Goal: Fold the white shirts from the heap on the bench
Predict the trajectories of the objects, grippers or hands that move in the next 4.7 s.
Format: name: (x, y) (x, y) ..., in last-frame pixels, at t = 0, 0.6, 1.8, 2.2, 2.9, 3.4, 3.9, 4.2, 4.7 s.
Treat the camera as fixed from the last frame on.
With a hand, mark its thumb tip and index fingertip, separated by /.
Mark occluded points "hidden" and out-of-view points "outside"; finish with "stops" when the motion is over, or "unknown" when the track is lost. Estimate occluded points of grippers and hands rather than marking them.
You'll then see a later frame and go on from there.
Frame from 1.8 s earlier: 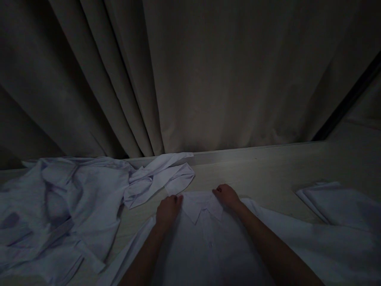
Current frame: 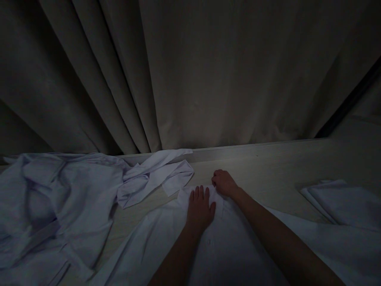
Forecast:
left hand: (213, 201)/(208, 188) (214, 204)/(213, 193) (194, 210)/(183, 196) (201, 212)/(191, 197) (204, 215)/(195, 199) (194, 211)/(194, 206) (192, 208)/(193, 207) (191, 206)/(192, 207) (202, 213)/(200, 213)
right hand: (215, 183)/(213, 185) (228, 193)/(231, 196) (206, 205)/(211, 192) (200, 202)/(199, 203) (199, 197)/(201, 194) (199, 199)/(199, 201) (201, 202)/(199, 200) (201, 200)/(199, 197) (204, 194)/(203, 192)

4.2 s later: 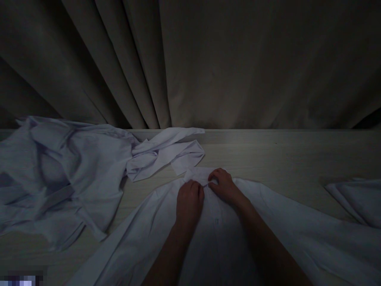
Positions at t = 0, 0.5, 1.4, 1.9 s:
left hand: (201, 188)/(202, 189) (212, 195)/(209, 195) (211, 197)/(215, 188) (211, 198)/(214, 189)
right hand: (211, 183)/(209, 180) (215, 177)/(213, 174) (212, 177)/(215, 169) (215, 175)/(218, 164)

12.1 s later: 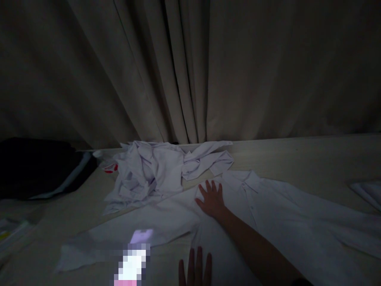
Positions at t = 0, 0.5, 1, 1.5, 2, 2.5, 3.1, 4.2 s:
right hand: (194, 201)/(199, 186) (217, 181)/(216, 174) (214, 185)/(216, 174) (212, 186)/(217, 172) (212, 185)/(216, 169) (221, 192)/(224, 176) stops

